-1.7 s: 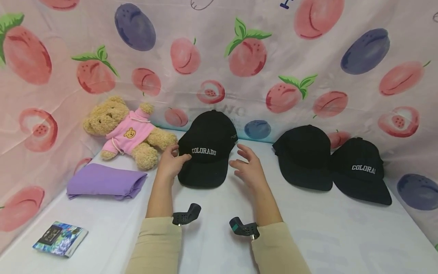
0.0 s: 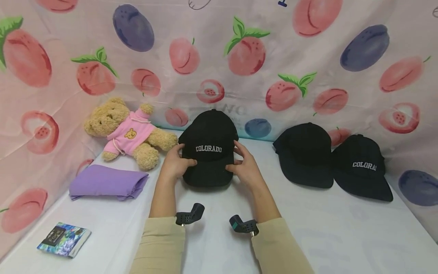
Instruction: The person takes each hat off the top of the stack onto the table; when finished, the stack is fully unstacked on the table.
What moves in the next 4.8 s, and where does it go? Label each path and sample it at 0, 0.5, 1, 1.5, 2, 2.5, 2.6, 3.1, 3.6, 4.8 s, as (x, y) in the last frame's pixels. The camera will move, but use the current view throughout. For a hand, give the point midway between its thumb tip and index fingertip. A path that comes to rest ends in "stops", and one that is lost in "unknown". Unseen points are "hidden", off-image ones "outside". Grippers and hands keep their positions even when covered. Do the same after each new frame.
black COLORADO baseball cap: (209, 154) (212, 151) (219, 150) (226, 149) (233, 149) (243, 150) (245, 151) (252, 153) (258, 156) (260, 154)
left hand: (191, 152) (194, 150) (200, 148) (207, 147) (214, 147) (224, 150) (226, 150) (233, 153) (239, 155) (243, 153)
right hand: (231, 153) (235, 151) (242, 148) (249, 148) (256, 147) (265, 151) (267, 151) (273, 154) (279, 158) (282, 157)

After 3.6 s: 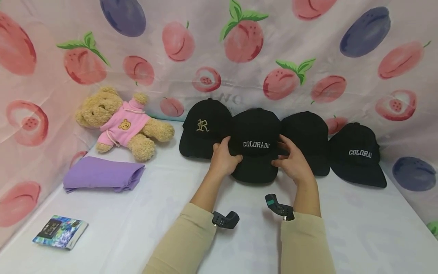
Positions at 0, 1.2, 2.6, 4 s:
black COLORADO baseball cap: (255, 146) (258, 145) (255, 138) (255, 135)
right hand: (277, 148) (280, 147) (275, 139) (274, 138)

